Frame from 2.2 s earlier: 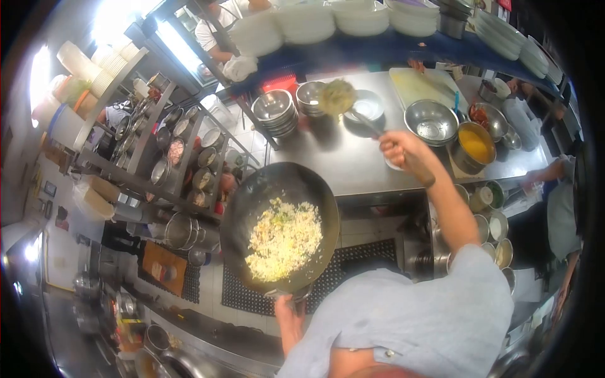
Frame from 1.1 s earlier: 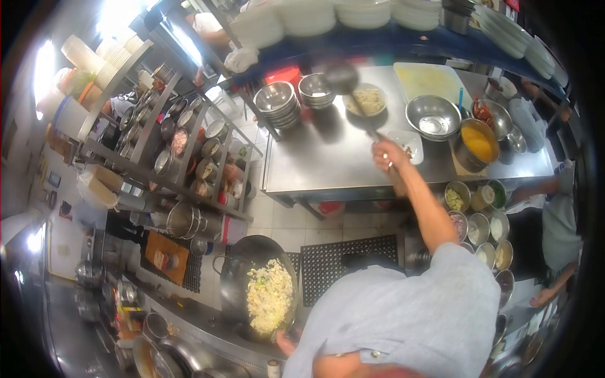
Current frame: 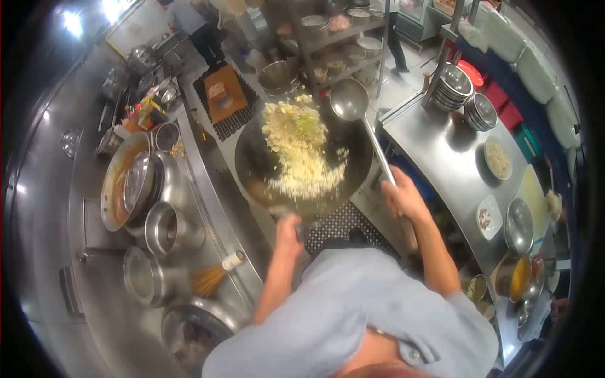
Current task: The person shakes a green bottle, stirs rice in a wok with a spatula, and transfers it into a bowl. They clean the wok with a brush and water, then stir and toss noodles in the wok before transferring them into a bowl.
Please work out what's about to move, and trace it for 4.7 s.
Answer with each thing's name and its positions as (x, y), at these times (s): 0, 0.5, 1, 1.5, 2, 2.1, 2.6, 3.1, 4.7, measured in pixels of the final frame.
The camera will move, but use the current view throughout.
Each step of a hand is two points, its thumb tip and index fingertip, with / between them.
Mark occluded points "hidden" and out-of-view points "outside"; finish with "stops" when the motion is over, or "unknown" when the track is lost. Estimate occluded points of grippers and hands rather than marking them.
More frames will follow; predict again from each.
black wok: (303, 159) (323, 162) (384, 160) (399, 157) (314, 182) (299, 191) (297, 186) (294, 175) (272, 149)
long steel ladle: (375, 149) (330, 191) (429, 175) (519, 180) (504, 182) (502, 182) (486, 158) (318, 192) (327, 155)
dark cloth pot holder: (291, 220) (299, 213) (339, 214) (349, 205) (292, 238) (282, 242) (285, 243) (287, 227) (280, 183)
left hand: (297, 217)/(299, 212) (308, 215)/(311, 209) (342, 211)/(345, 206) (349, 202)/(351, 197) (299, 237)/(300, 231) (287, 241)/(288, 235) (294, 247)/(289, 237) (295, 224)/(296, 223) (293, 192)/(286, 187)
right hand: (387, 185)/(385, 171) (346, 209)/(343, 209) (431, 206)/(429, 200) (513, 189)/(513, 190) (497, 196)/(501, 191) (494, 199)/(501, 192) (480, 199)/(486, 184) (367, 211)/(343, 191) (345, 189)/(342, 171)

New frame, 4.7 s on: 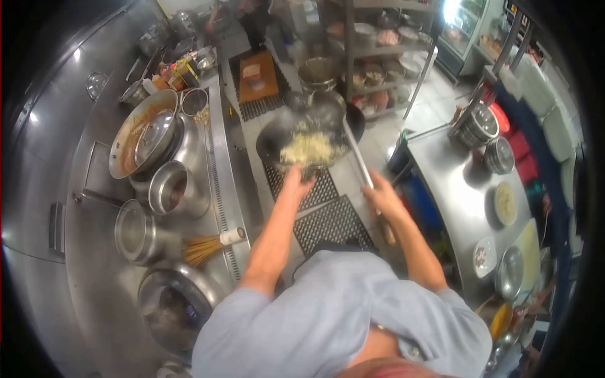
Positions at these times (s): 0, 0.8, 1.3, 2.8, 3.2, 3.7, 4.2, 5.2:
black wok: (302, 137) (301, 149) (315, 165) (324, 193) (326, 212) (323, 203) (325, 204) (239, 157)
long steel ladle: (357, 156) (374, 143) (332, 174) (378, 189) (502, 237) (513, 232) (508, 233) (312, 191)
dark cloth pot holder: (302, 172) (297, 198) (302, 202) (308, 201) (315, 218) (310, 215) (310, 214) (255, 255)
left hand: (313, 184)/(307, 177) (301, 197)/(302, 195) (312, 205)/(312, 197) (305, 195)/(311, 199) (307, 216)/(309, 215) (296, 210)/(301, 210) (297, 205)/(305, 210) (257, 251)/(253, 250)
right hand: (366, 191)/(367, 174) (382, 174)/(386, 156) (335, 179)/(339, 182) (386, 207)/(383, 204) (492, 251)/(495, 242) (507, 237)/(507, 236) (492, 247)/(507, 240) (342, 220)/(318, 197)

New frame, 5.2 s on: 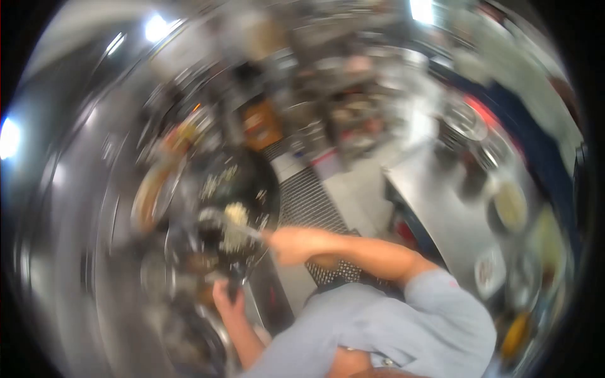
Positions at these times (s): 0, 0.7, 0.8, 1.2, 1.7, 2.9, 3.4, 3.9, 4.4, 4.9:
black wok: (227, 208) (197, 351) (192, 348) (189, 337) (191, 338) (191, 338) (191, 338) (189, 337) (182, 334) (184, 338)
long steel ladle: (255, 233) (176, 294) (172, 303) (179, 298) (158, 266) (151, 265) (148, 285) (159, 276) (155, 257) (155, 287)
dark cloth pot holder: (230, 285) (233, 360) (225, 357) (221, 351) (248, 335) (289, 322) (261, 332) (218, 353) (215, 339) (236, 334)
left hand: (230, 283)/(229, 281) (225, 360)/(225, 358) (218, 357)/(218, 354) (214, 355)/(220, 347) (245, 332)/(254, 330) (288, 328)/(295, 321) (260, 343)/(267, 333) (217, 345)/(217, 344) (214, 343)/(218, 342) (232, 344)/(229, 333)
right hand: (282, 256)/(265, 238) (215, 296)/(194, 285) (208, 311)/(192, 298) (200, 302)/(193, 293) (156, 251)/(157, 252) (147, 254)/(150, 250) (149, 272)/(151, 283) (175, 270)/(170, 270) (152, 250)/(154, 248) (158, 277)/(158, 286)

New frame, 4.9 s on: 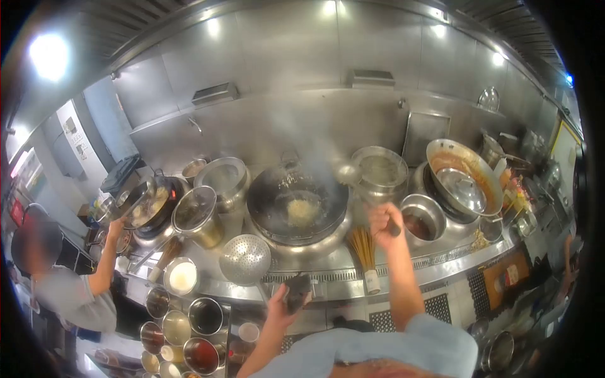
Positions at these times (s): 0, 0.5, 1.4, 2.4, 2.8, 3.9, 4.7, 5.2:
long steel ladle: (369, 198) (291, 233) (288, 230) (287, 232) (288, 234) (273, 231) (264, 218) (253, 216)
dark cloth pot holder: (296, 291) (294, 247) (287, 249) (280, 253) (281, 255) (270, 253) (264, 249) (262, 233)
bamboo wok brush: (365, 257) (364, 250) (357, 189) (310, 203) (311, 211) (326, 128) (319, 149) (323, 153)
left hand: (283, 285)/(299, 280) (283, 237)/(296, 238) (280, 236)/(287, 235) (270, 242)/(282, 241) (272, 240)/(282, 242) (270, 263)/(264, 255) (259, 263)/(254, 249) (263, 235)/(256, 228)
right hand: (383, 206)/(371, 205) (351, 259)/(361, 258) (370, 221)/(373, 202) (323, 211)/(325, 203) (324, 212)/(325, 208) (349, 163)/(352, 136) (355, 167)/(345, 144) (352, 179)/(342, 156)

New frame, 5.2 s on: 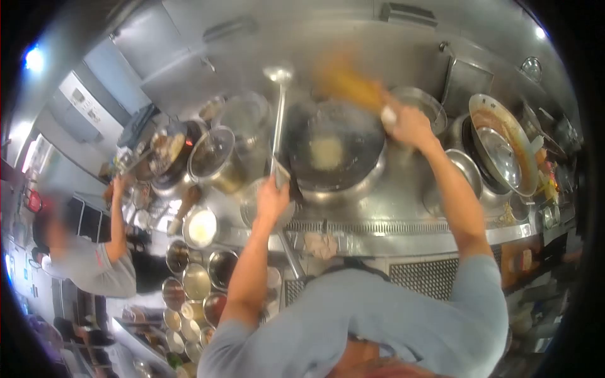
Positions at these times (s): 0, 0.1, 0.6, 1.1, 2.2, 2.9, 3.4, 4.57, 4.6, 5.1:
black wok: (333, 146) (333, 146) (333, 146) (333, 146) (333, 146) (320, 140) (324, 137) (327, 136) (330, 135) (346, 133)
long steel ladle: (275, 161) (281, 159) (269, 211) (262, 215) (258, 218) (265, 212) stops
dark cloth pot holder: (285, 181) (288, 180) (284, 240) (276, 237) (278, 245) (296, 184) (301, 188) (293, 155) (296, 153) (321, 171)
bamboo wok brush: (357, 90) (338, 83) (324, 161) (343, 136) (326, 156) (334, 153) (319, 138) (372, 220) (373, 216) (369, 215)
left hand: (286, 184)/(278, 176) (286, 190)/(278, 182) (282, 245)/(279, 245) (271, 233)/(272, 235) (266, 242)/(269, 239) (292, 169)/(297, 172) (301, 180)/(304, 178) (302, 165)/(288, 161) (304, 163)/(288, 159) (332, 187)/(313, 176)
right hand: (394, 126)/(383, 97) (377, 121)/(370, 92) (355, 165)/(339, 153) (361, 150)/(360, 147) (348, 161)/(342, 151) (362, 163)/(356, 158) (336, 148)/(334, 144) (385, 225)/(377, 230) (383, 221)/(375, 225) (373, 210)/(369, 214)

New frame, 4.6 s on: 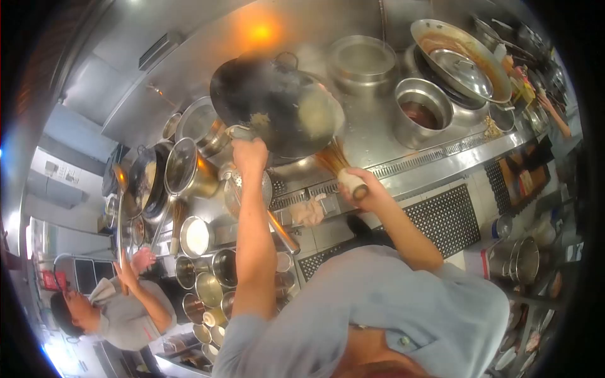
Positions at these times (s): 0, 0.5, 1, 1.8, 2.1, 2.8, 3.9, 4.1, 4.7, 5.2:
black wok: (275, 107) (285, 98) (279, 115) stops
long steel ladle: (238, 194) (238, 194) (238, 194) (247, 220) (250, 216) (390, 69) (357, 86) (388, 62) (362, 68) (326, 107)
dark cloth pot holder: (245, 135) (268, 141) (269, 158) (148, 305) (268, 273) (273, 245) (259, 164) (251, 213) (260, 241) (308, 209)
bamboo wok brush: (340, 167) (338, 169) (374, 150) stops
perforated steel strainer: (248, 191) (248, 191) (248, 191) (248, 191) (248, 191) (208, 177) (238, 140) (212, 147) (243, 191) (238, 189)
left hand: (254, 141)/(240, 143) (284, 152)/(262, 149) (284, 156)/(280, 152) (151, 311)/(150, 300) (255, 276)/(266, 262) (267, 238)/(263, 235) (265, 163)/(256, 162) (248, 211)/(253, 213) (267, 245)/(259, 243) (275, 232)/(258, 228)
right hand: (349, 168)/(345, 176) (338, 161)/(336, 166) (378, 179)/(386, 157) (249, 243)/(253, 243) (272, 256)/(270, 256) (399, 76)/(397, 75) (370, 111)/(371, 100) (393, 78)/(393, 78) (376, 63)/(366, 64) (358, 108)/(342, 116)

